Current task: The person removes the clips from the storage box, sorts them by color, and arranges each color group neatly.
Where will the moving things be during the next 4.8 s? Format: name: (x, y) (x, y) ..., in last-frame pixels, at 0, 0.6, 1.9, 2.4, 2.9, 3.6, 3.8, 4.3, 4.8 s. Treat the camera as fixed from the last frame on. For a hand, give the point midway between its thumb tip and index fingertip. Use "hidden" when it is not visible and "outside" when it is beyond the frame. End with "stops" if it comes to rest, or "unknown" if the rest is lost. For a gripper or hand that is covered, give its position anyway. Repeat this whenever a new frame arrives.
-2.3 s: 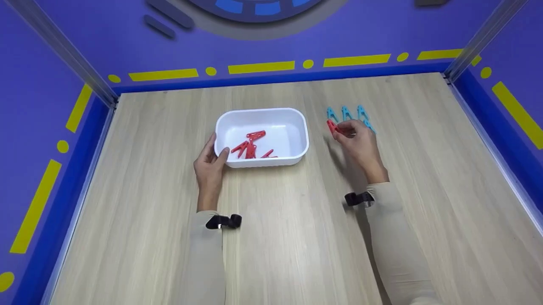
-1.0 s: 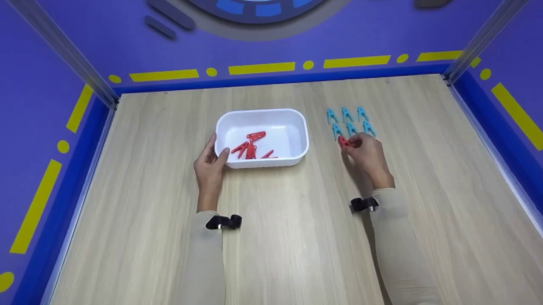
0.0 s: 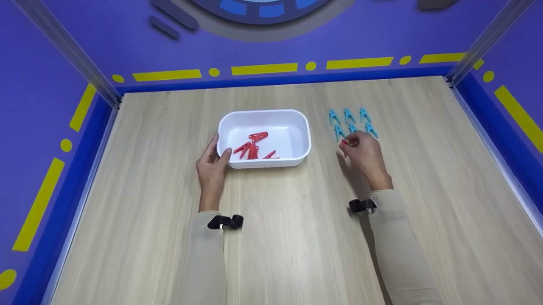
red plastic clip: (253, 151) (253, 151) (253, 151) (253, 151) (253, 151) (251, 149) (251, 147) (257, 144) (259, 140)
right hand: (347, 146) (309, 133) (273, 144) (273, 144) (263, 151) (254, 155) (255, 152) (260, 151) (264, 145)

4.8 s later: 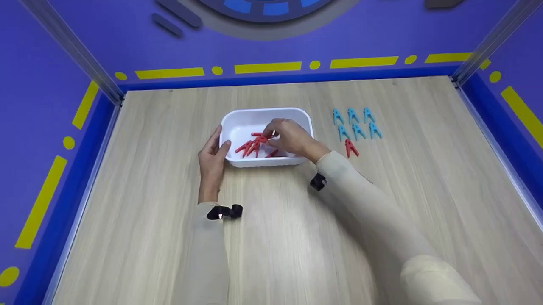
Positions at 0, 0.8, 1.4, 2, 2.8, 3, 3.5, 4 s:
red plastic clip: (262, 140) (292, 128) (329, 121) (355, 122) (370, 137) (370, 141) (369, 145) (368, 145)
right hand: (267, 144) (297, 134) (332, 128) (358, 129) (373, 144) (374, 147) (372, 151) (371, 152)

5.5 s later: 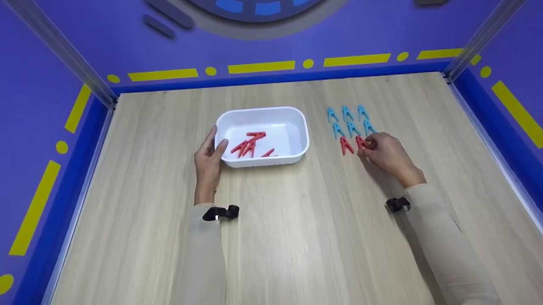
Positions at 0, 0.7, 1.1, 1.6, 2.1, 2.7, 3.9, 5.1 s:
red plastic clip: (269, 153) (269, 153) (269, 153) (269, 153) (269, 153) (269, 152) (266, 151) (275, 140)
right hand: (365, 151) (340, 136) (314, 133) (286, 140) (276, 150) (275, 155) (273, 153) (285, 146)

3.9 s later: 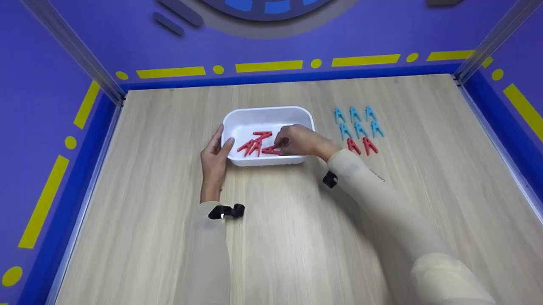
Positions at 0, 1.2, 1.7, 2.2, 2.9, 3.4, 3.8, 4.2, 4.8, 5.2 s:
red plastic clip: (272, 151) (282, 139) (295, 140) (319, 137) (362, 139) (380, 143) (383, 145) stops
right hand: (280, 152) (292, 146) (306, 149) (330, 146) (370, 148) (386, 152) (390, 153) stops

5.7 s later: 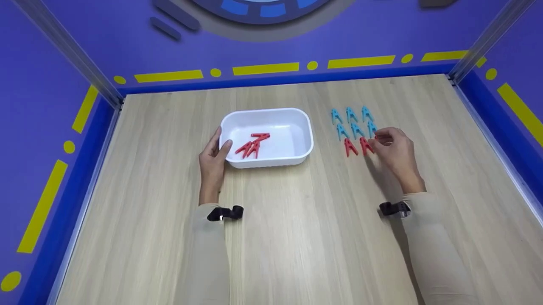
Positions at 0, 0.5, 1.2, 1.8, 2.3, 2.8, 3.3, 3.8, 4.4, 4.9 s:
right hand: (374, 141) (339, 138) (293, 138) (275, 135) (272, 134) (272, 136) (271, 141) (268, 143) (267, 138) (268, 136)

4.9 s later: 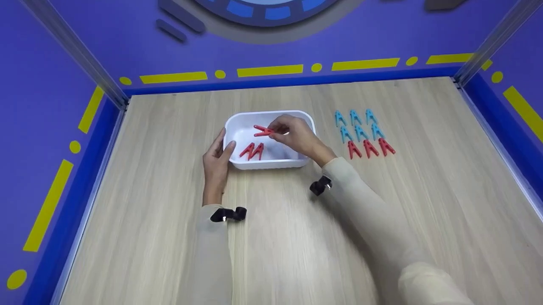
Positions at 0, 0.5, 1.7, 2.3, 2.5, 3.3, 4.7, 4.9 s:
red plastic clip: (264, 131) (284, 133) (329, 140) (345, 149) (348, 159) (349, 173) (360, 167) (360, 167)
right hand: (272, 138) (292, 140) (337, 142) (354, 153) (357, 161) (358, 173) (363, 164) (363, 164)

